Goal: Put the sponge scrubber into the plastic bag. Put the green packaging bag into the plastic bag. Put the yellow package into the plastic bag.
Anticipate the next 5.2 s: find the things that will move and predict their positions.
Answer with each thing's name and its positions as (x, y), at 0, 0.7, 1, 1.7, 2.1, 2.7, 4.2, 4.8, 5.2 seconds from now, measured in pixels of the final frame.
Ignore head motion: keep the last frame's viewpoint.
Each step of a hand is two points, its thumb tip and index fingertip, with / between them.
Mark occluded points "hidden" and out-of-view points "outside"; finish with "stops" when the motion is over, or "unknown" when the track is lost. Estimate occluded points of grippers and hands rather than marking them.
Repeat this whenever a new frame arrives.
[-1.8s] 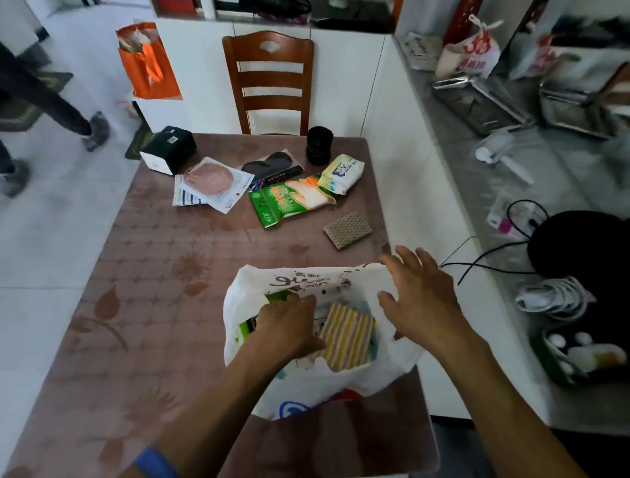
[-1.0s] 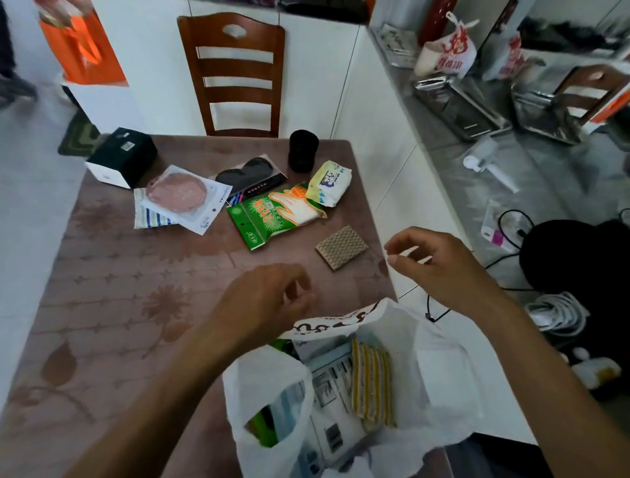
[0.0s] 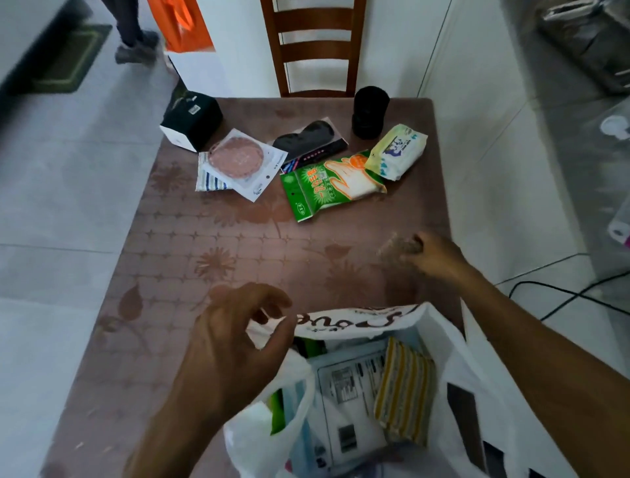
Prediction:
white plastic shopping bag: (364, 394) (355, 379) (362, 377) stops
brown sponge scrubber: (399, 252) (373, 399) (361, 407) stops
green disposable glove package: (332, 184) (332, 184) (332, 184) (332, 184) (328, 182) (330, 168) (344, 381) stops
left hand: (296, 326)/(293, 318) outside/(269, 419) (192, 443)/(187, 378) (250, 317)/(248, 252) (251, 311)/(245, 245) (250, 287)/(237, 254) (233, 349)/(225, 357) (306, 252)/(313, 223) (295, 289)/(308, 233)
right hand: (401, 252)/(414, 243) (364, 442)/(347, 391) (349, 378)/(330, 346) (350, 231)/(340, 204) (341, 204)/(335, 180) (338, 180)/(330, 173) (381, 399)/(356, 347) (403, 204)/(395, 185) (396, 190)/(390, 165)

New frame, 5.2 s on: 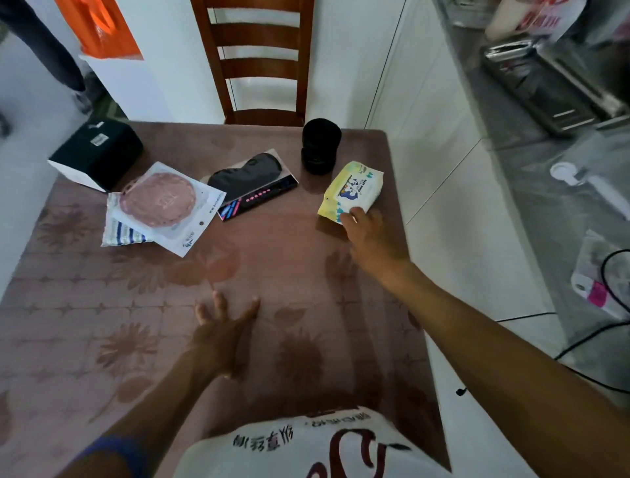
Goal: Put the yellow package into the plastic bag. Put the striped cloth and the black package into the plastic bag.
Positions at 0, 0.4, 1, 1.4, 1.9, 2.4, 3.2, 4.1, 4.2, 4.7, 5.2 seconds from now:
white plastic shopping bag: (315, 448) (315, 448) (315, 448) (315, 448) (317, 474) (306, 473) (343, 434) stops
yellow and white package: (350, 192) (351, 195) (319, 344) outside hidden outside outside stops
left hand: (237, 376)/(253, 298) (240, 374)/(253, 296) (236, 362)/(240, 325) outside unknown
right hand: (356, 245)/(348, 216) (346, 224)/(349, 221) (384, 341)/(399, 368) unknown

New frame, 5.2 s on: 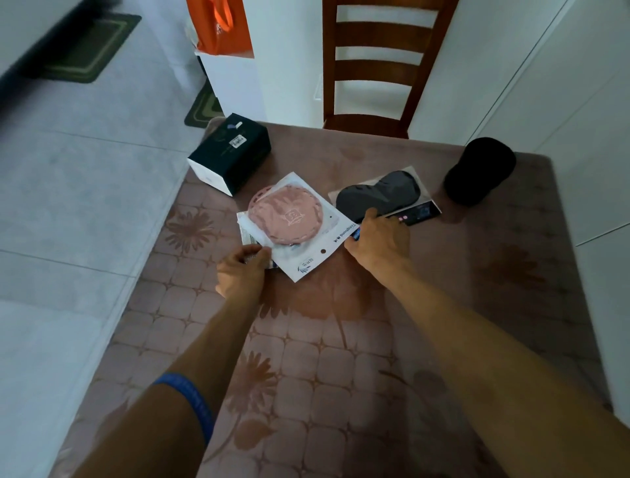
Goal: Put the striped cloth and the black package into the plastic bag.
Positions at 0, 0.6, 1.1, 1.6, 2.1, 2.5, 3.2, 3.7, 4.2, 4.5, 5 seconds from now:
blue and white striped cloth: (253, 237) (290, 277) (289, 278) (288, 278) (290, 277) (290, 278) (242, 335) hidden hidden hidden hidden
black eye mask package: (384, 202) (384, 204) (385, 198) (390, 190) (381, 188) (368, 208) (439, 300) outside hidden outside outside
left hand: (267, 246)/(263, 246) (291, 311)/(275, 299) (288, 311)/(273, 299) (288, 311)/(273, 299) (290, 310)/(275, 298) (289, 310)/(275, 297) (225, 366)/(223, 358) unknown
right hand: (347, 235)/(370, 219) (360, 236)/(373, 215) (369, 222)/(378, 207) (353, 229)/(379, 204) (379, 217)/(418, 185) (372, 217)/(397, 209) (494, 327)/(464, 337) unknown

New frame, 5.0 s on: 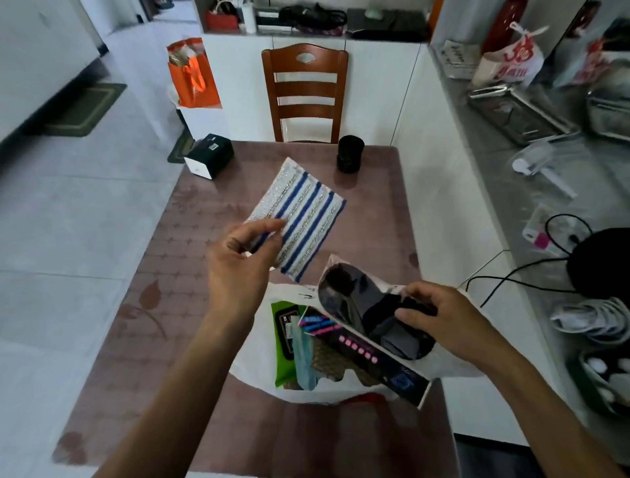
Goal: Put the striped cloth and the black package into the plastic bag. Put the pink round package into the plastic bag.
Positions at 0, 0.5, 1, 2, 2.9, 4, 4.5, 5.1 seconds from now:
white plastic shopping bag: (330, 355) (330, 355) (330, 355) (330, 355) (330, 355) (330, 355) (344, 344) (346, 359)
blue and white striped cloth: (297, 217) (319, 245) (332, 343) hidden hidden (327, 372) hidden hidden
black eye mask package: (369, 327) (320, 348) (331, 360) stops
pink round item in white package: (271, 234) (271, 234) (271, 234) (271, 234) (303, 191) (359, 267) (339, 349) (325, 368)
left hand: (275, 235)/(279, 221) (293, 258)/(304, 252) (314, 330)/(333, 322) (260, 293)/(247, 267) (250, 284)/(240, 267) (316, 245)/(300, 226) (259, 286)/(261, 260) (254, 217)/(257, 222)
right hand: (398, 312)/(397, 307) (343, 320)/(326, 312) (395, 290)/(388, 262) (310, 235)/(313, 234) (312, 181)/(321, 186) (378, 263)/(372, 244) (344, 326)/(328, 313) (354, 237)/(361, 234)

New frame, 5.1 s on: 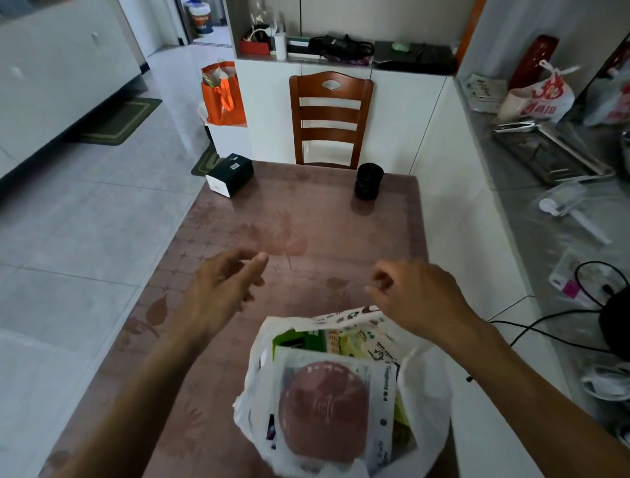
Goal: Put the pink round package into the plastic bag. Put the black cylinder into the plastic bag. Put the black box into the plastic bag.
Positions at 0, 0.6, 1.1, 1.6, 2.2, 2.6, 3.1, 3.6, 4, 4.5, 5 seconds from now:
white plastic shopping bag: (345, 394) (345, 394) (345, 394) (345, 394) (345, 394) (345, 394) (348, 396) (347, 359) (339, 349) stops
black cylinder roll: (368, 181) (368, 181) (365, 179) (347, 206) (378, 263) (359, 344) (305, 348) (317, 304) stops
left hand: (263, 254)/(266, 257) (304, 283)/(302, 244) (307, 283)/(301, 240) (308, 284)/(303, 240) (318, 259)/(311, 251) (299, 363)/(304, 300) (253, 312)/(258, 296) (244, 297)/(245, 259) (252, 301)/(249, 269) (237, 240)/(231, 230) (222, 256)/(206, 228)
right hand: (367, 280)/(374, 276) (347, 222)/(361, 198) (349, 195)/(362, 161) (339, 206)/(349, 186) (366, 255)/(384, 230) (361, 359)/(361, 318) (317, 373)/(328, 328) (427, 364)/(419, 293) (366, 328)/(365, 288) (251, 237)/(256, 202) (223, 214)/(227, 190)

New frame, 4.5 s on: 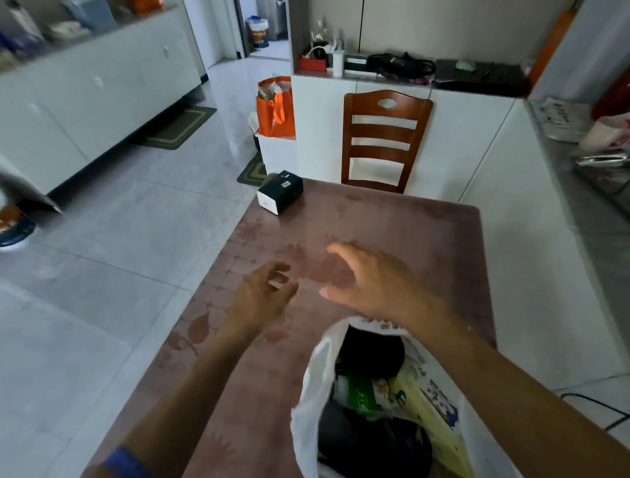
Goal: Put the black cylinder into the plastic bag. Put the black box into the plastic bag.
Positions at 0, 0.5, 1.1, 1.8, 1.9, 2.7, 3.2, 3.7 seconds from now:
white plastic shopping bag: (389, 409) (389, 409) (389, 409) (389, 409) (389, 409) (398, 419) (406, 418) (380, 334)
black box with white end: (280, 192) (280, 192) (279, 192) (307, 221) (367, 233) (380, 423) (407, 435) (407, 435)
left hand: (295, 276)/(288, 263) (268, 276)/(254, 245) (268, 280)/(255, 248) (289, 286)/(289, 278) (311, 280)/(313, 274) (330, 357)/(334, 365) (347, 333)/(352, 344) (297, 223)/(307, 225)
right hand: (317, 281)/(322, 239) (275, 235)/(280, 210) (282, 202)/(269, 184) (315, 256)/(330, 203) (354, 272)/(386, 215) (384, 429)/(387, 345) (572, 424)/(557, 407) (536, 252)/(518, 244)

